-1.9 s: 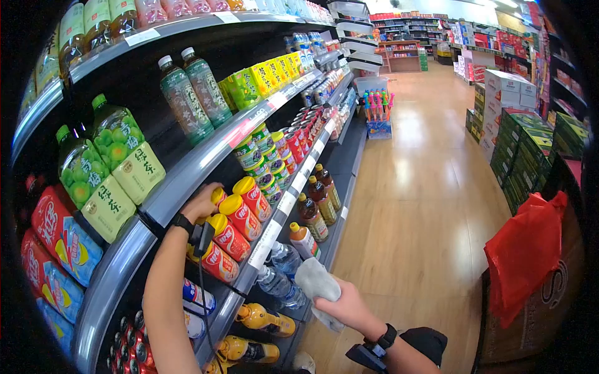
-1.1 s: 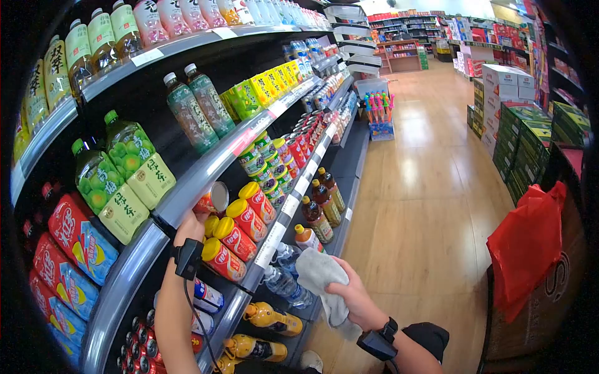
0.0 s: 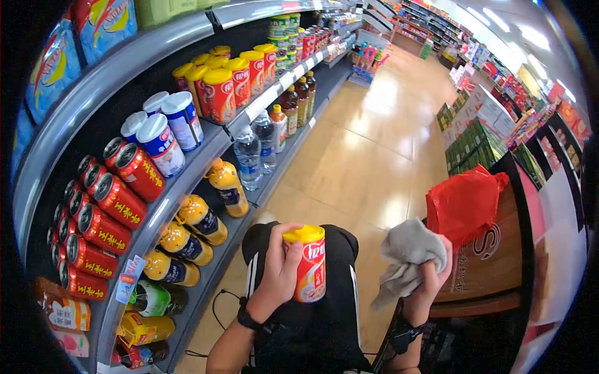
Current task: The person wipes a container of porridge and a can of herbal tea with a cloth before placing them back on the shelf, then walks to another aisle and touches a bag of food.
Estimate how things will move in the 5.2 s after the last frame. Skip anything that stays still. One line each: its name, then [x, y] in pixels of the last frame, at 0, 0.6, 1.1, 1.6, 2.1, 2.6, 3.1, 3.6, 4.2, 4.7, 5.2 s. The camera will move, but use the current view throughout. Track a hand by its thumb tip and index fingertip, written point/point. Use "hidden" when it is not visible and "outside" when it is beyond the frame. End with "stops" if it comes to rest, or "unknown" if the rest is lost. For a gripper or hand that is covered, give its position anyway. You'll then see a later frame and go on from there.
gray cleaning cloth: [409, 254] [347, 264] [318, 270] [334, 260] [333, 270] [334, 263] stops
red porridge can with yellow lid: [307, 263] [319, 257] [316, 251] [315, 259] stops
left hand: [300, 242]/[300, 228] [325, 285]/[313, 223] [309, 298]/[310, 232] stops
right hand: [425, 265]/[432, 237] [336, 276]/[347, 256] [313, 296]/[309, 290] [329, 283]/[328, 269] [333, 290]/[329, 279] [333, 282]/[334, 268] [327, 283]/[328, 269] [338, 283]/[336, 272] [330, 282]/[332, 268] [339, 278]/[334, 264] [330, 282]/[333, 266]

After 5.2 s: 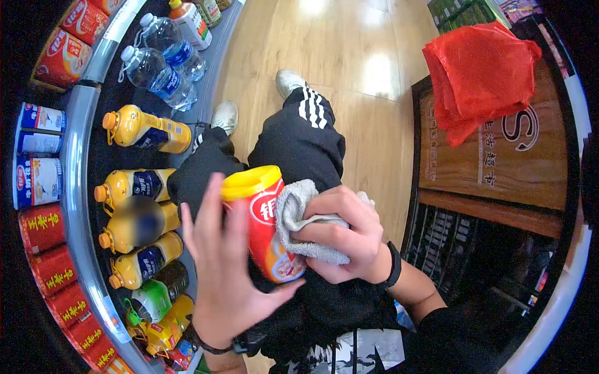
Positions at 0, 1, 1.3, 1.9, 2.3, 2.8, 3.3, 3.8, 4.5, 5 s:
gray cleaning cloth: [301, 220] [305, 232] [310, 246] [324, 245] [297, 209] [328, 248] [292, 221] [302, 245] [299, 222] [301, 246]
left hand: [290, 281]/[238, 193] [287, 277]/[233, 188] [273, 274]/[229, 189] [279, 275]/[249, 182] [291, 274]/[254, 197] [268, 268]/[228, 181] [287, 285]/[236, 186] [278, 272]/[230, 186] [300, 267]/[253, 194] [280, 275]/[235, 192]
right hand: [305, 254]/[300, 233] [301, 275]/[296, 263] [303, 291]/[297, 283] [311, 297]/[305, 290] [287, 255]/[278, 239] [305, 302]/[294, 293] [283, 262]/[278, 246] [293, 279]/[290, 268] [303, 262]/[302, 248] [287, 306]/[276, 300]

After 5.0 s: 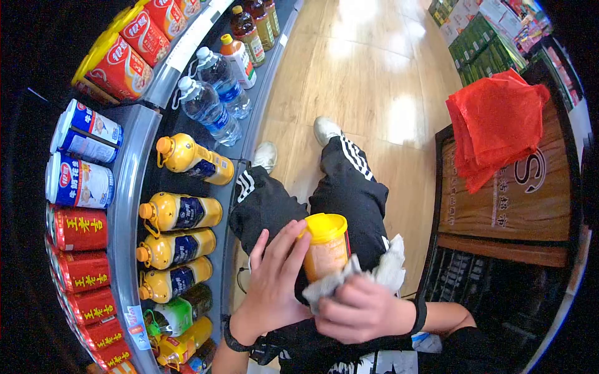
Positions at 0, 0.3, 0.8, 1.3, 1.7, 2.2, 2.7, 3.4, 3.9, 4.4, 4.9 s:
gray cleaning cloth: [348, 277] [352, 268] [357, 284] [361, 267] [340, 263] [360, 275] [353, 268] [352, 250] [357, 254] [366, 292] [167, 129]
red porridge can with yellow lid: [326, 252] [323, 261] [327, 254] [322, 244] [315, 247] [324, 252] [323, 246] [323, 262] [319, 284] [115, 184] outside
left hand: [325, 301]/[308, 233] [325, 306]/[309, 235] [311, 292]/[301, 231] [329, 291]/[342, 244] [322, 302]/[308, 244] [312, 295]/[297, 230] [305, 279]/[293, 226] [339, 270]/[307, 208] [334, 289]/[314, 235] [76, 210]/[96, 177] outside
right hand: [331, 325]/[325, 319] [348, 295]/[349, 284] [342, 325]/[335, 322] [330, 313]/[328, 302] [337, 303]/[334, 290] [344, 320]/[340, 316] [325, 312]/[323, 307] [347, 276]/[350, 269] [356, 271]/[354, 269] [369, 287]/[358, 277] [165, 104]/[160, 103]

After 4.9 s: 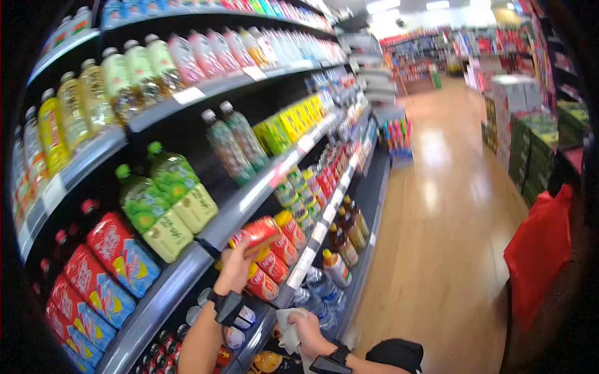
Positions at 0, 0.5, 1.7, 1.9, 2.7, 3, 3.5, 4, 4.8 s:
gray cleaning cloth: [289, 329] [310, 309] [301, 311] [299, 314] [296, 313] [298, 312] stops
red porridge can with yellow lid: [256, 236] [261, 216] [260, 228] [260, 229] stops
left hand: [246, 237]/[248, 233] [253, 215]/[249, 208] [266, 230]/[260, 221] [265, 229]/[259, 219] [263, 232]/[263, 222] [262, 232]/[261, 221] [263, 232]/[263, 224] stops
right hand: [290, 318]/[286, 315] [312, 300]/[309, 296] [303, 304]/[300, 300] [301, 306]/[297, 302] [298, 306]/[295, 303] [300, 305]/[298, 301] stops

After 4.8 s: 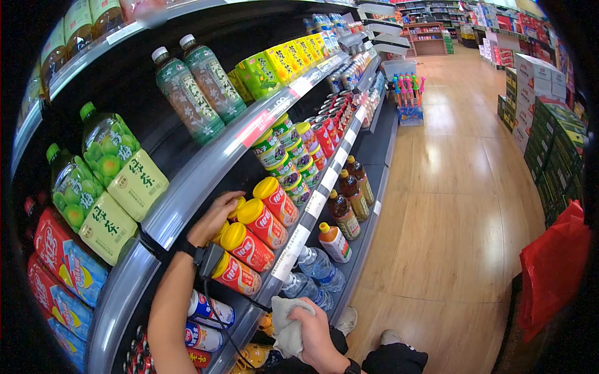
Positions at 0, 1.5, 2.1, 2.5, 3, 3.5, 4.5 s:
gray cleaning cloth: [287, 324] [298, 312] [310, 307] [263, 341] [240, 366] outside outside
red porridge can with yellow lid: hidden [225, 190] [250, 296] outside outside outside outside
left hand: [239, 202]/[244, 194] [180, 264]/[167, 256] [199, 271]/[220, 278] outside/[197, 365] outside outside outside
right hand: [290, 314]/[288, 307] [301, 303]/[298, 295] [322, 294]/[313, 285] [267, 341]/[262, 343] [240, 362]/[236, 356] outside outside

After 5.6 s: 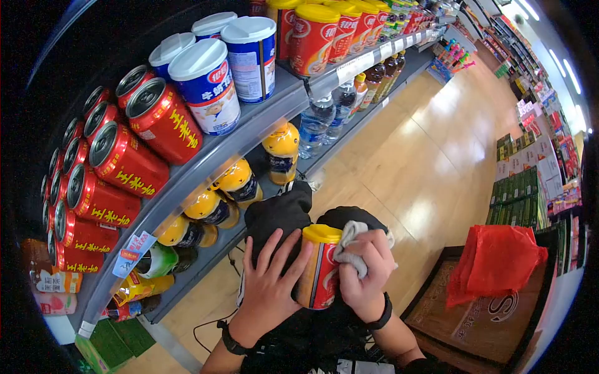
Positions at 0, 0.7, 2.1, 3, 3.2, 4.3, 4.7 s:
gray cleaning cloth: [354, 247] [353, 258] [356, 262] [356, 254] [356, 277] [374, 268] [354, 288]
red porridge can with yellow lid: [319, 266] [319, 265] [321, 262] [327, 260] [324, 260] [327, 253] [322, 263]
left hand: [311, 297]/[314, 243] [327, 299]/[353, 258] [315, 304]/[317, 238] [324, 297]/[351, 234] [315, 299]/[322, 230] [328, 303]/[367, 242] [313, 304]/[343, 247]
right hand: [339, 264]/[345, 253] [337, 279]/[341, 264] [335, 285]/[342, 272] [336, 277]/[343, 260] [331, 305]/[338, 291] [338, 287]/[344, 271] [321, 316]/[328, 305]

